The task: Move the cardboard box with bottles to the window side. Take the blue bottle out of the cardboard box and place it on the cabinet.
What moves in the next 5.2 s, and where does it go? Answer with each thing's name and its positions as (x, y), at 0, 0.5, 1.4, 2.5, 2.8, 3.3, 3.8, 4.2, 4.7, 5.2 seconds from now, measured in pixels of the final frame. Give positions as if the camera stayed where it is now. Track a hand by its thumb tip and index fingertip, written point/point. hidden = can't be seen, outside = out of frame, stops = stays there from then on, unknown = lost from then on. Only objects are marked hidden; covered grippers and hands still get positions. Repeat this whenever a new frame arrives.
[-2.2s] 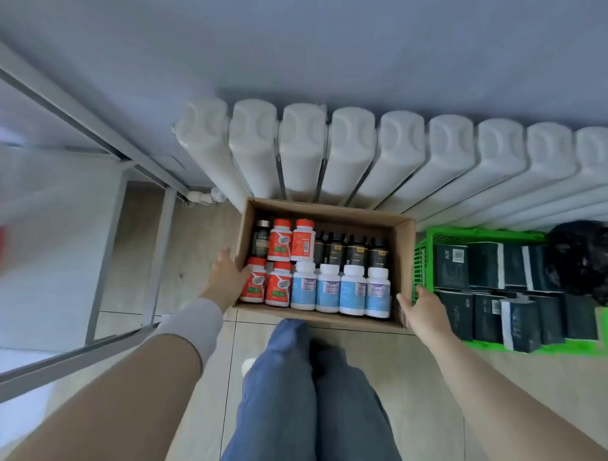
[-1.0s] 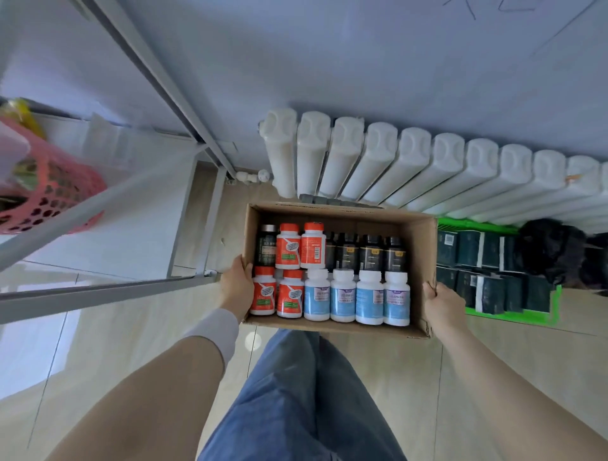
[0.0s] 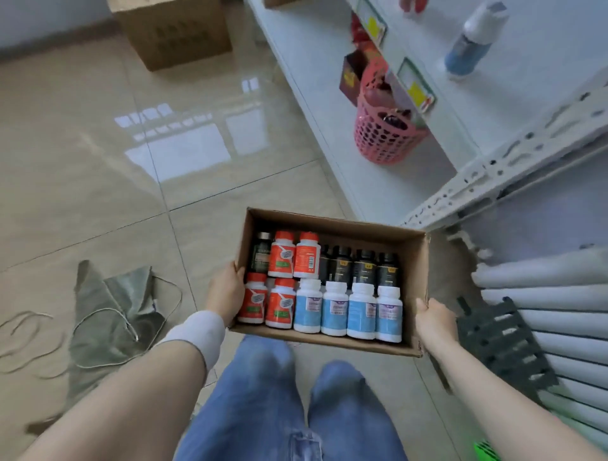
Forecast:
open cardboard box: (331, 281) (234, 155) outside outside outside outside stops
white bottle with blue label: (389, 316) (287, 162) outside outside outside outside outside outside outside outside
white bottle with blue label: (362, 312) (266, 170) outside outside outside outside outside outside outside outside
white bottle with blue label: (334, 309) (243, 174) outside outside outside outside outside outside outside hidden
white bottle with blue label: (308, 306) (220, 179) outside outside outside outside outside outside outside hidden
orange bottle with orange cap: (307, 256) (209, 140) outside outside outside outside outside outside hidden hidden
orange bottle with orange cap: (282, 255) (183, 142) outside outside outside outside outside outside outside hidden
orange bottle with orange cap: (280, 304) (207, 203) (139, 30) outside outside (148, 12) (144, 12) (144, 12) (144, 12) hidden
orange bottle with orange cap: (253, 299) (173, 195) (99, 4) outside outside outside outside outside outside hidden
left hand: (240, 265)/(243, 270) (151, 163)/(157, 172) outside outside outside outside outside outside outside outside
right hand: (421, 297)/(421, 309) (312, 140)/(320, 153) outside outside outside outside outside outside outside outside

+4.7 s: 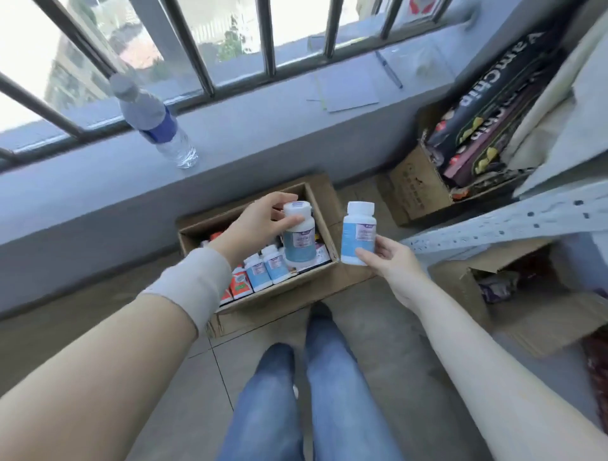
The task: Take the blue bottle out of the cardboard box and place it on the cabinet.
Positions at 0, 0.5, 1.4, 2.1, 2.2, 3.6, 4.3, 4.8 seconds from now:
white bottle with blue label: (359, 234) outside hidden hidden hidden outside hidden hidden
white bottle with blue label: (298, 234) (588, 454) hidden hidden hidden hidden outside outside
left hand: (302, 215)/(300, 198) outside unknown
right hand: (354, 253)/(358, 234) outside unknown

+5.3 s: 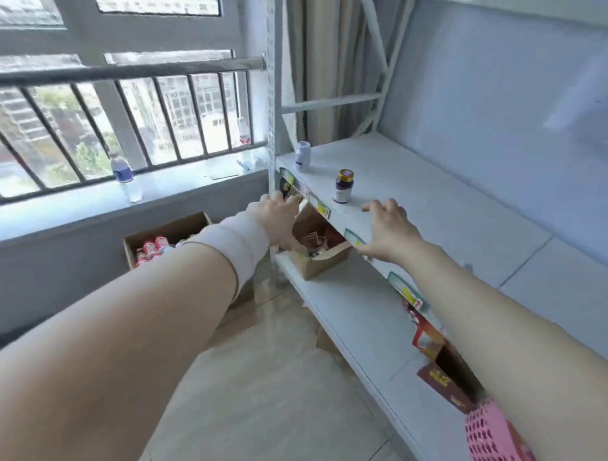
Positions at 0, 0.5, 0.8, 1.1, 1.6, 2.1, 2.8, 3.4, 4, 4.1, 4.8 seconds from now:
white bottle with blue label: hidden hidden (183, 250) (183, 250) (183, 250) (188, 253) (196, 243) (207, 212) (320, 273) (361, 303) outside
white bottle with blue label: hidden hidden (170, 254) (170, 254) (170, 254) (175, 255) (176, 247) (173, 195) (288, 215) (330, 237) outside
left hand: (298, 250)/(290, 207) (175, 232)/(162, 211) (142, 232)/(129, 221) (142, 235)/(132, 230) (172, 247)/(161, 249) (176, 251)/(163, 252) (180, 245)/(170, 248) (183, 190)/(180, 196) (299, 221)/(302, 221) (342, 244)/(345, 246) outside
right hand: (356, 245)/(365, 208) (225, 221)/(228, 200) (185, 220)/(189, 205) (173, 227)/(179, 217) (178, 250)/(191, 244) (182, 255)/(194, 250) (187, 245)/(199, 242) (189, 209)/(206, 214) (304, 266)/(314, 265) (341, 295)/(352, 290) outside

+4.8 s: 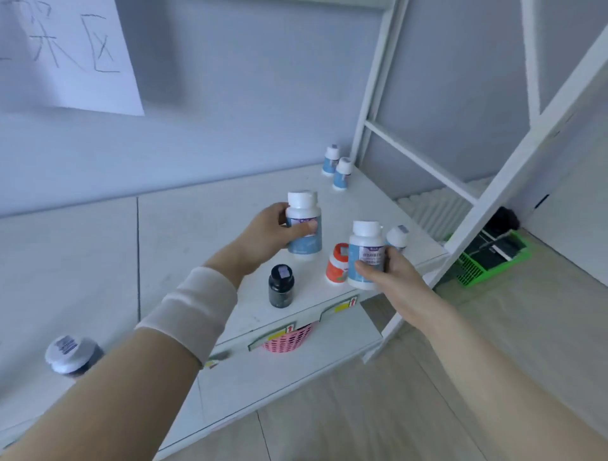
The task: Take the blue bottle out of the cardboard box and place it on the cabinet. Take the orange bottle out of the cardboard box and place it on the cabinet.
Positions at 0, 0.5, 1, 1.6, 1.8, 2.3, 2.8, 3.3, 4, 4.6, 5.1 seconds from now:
white bottle with blue label: (366, 256) (407, 194) (383, 204) (379, 217) stops
white bottle with blue label: (303, 223) (369, 180) (364, 185) (359, 192) stops
left hand: (315, 224)/(308, 215) (382, 182)/(370, 169) (374, 190)/(360, 177) (368, 205)/(354, 186) (357, 202)/(341, 179) (293, 226)/(272, 189) outside unknown
right hand: (354, 262)/(360, 246) (395, 207)/(402, 191) (377, 219)/(380, 200) (376, 236)/(376, 214) (384, 229)/(381, 205) (345, 206)/(336, 172) outside unknown

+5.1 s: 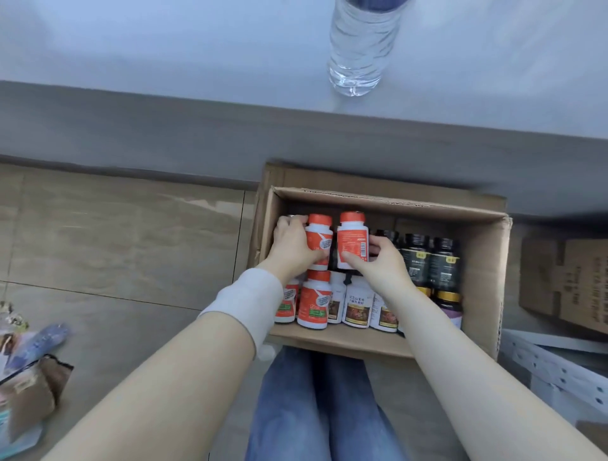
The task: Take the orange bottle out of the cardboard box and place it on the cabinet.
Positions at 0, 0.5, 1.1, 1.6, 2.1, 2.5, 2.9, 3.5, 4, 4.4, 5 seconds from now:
orange bottle with orange cap: (352, 241) (388, 255) hidden hidden hidden hidden hidden hidden hidden hidden hidden
left hand: (327, 247)/(306, 215) (340, 249)/(318, 213) unknown
right hand: (342, 251)/(363, 234) (385, 267)/(378, 261) unknown

